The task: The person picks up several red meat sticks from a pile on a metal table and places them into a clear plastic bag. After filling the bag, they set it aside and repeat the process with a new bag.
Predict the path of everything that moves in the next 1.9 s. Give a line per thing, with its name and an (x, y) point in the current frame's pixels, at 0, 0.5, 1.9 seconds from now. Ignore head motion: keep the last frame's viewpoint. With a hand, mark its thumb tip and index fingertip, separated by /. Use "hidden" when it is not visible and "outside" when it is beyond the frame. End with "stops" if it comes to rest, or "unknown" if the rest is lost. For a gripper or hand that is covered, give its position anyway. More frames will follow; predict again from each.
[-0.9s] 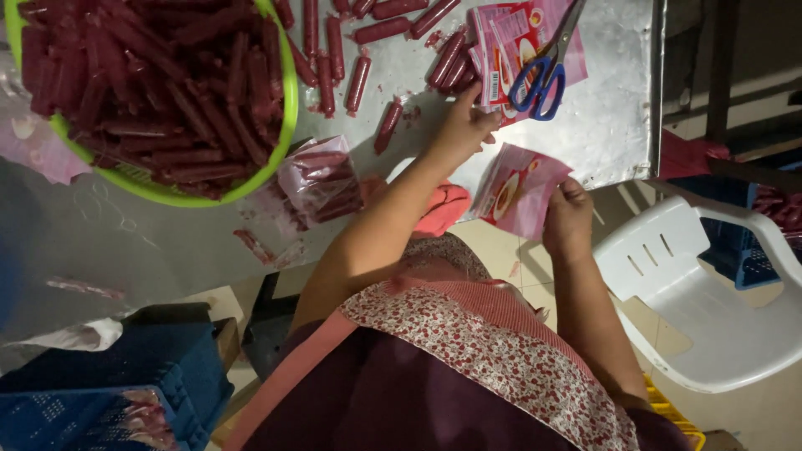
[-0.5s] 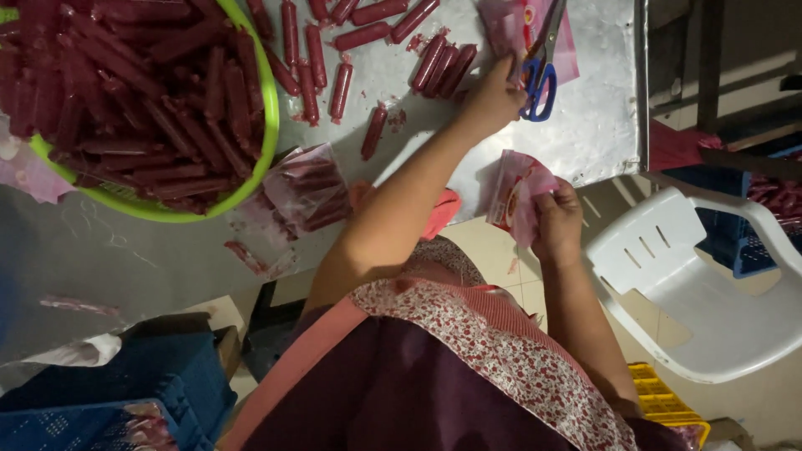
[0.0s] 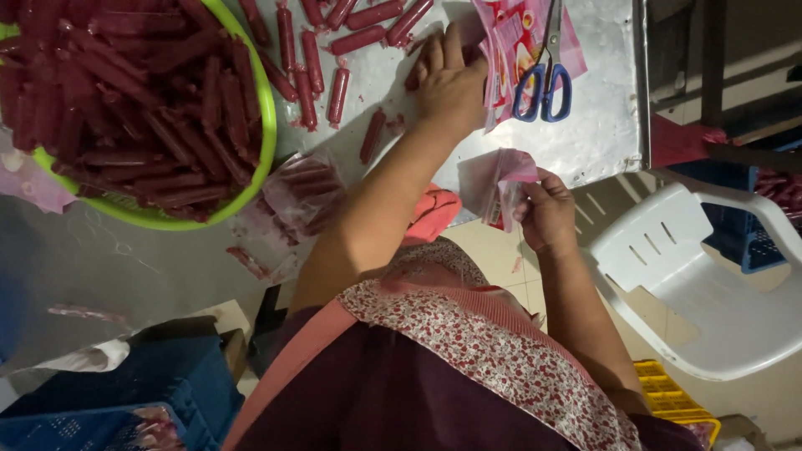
single pink printed plastic bag: (509, 188) (504, 185) (485, 182)
small bunch of red meat sticks: (435, 63) (436, 66) (418, 67)
left hand: (480, 113)/(485, 62) (489, 115)/(476, 86) (412, 69)/(423, 54)
right hand: (524, 181)/(526, 176) (514, 182)/(514, 178) (505, 178)/(510, 150)

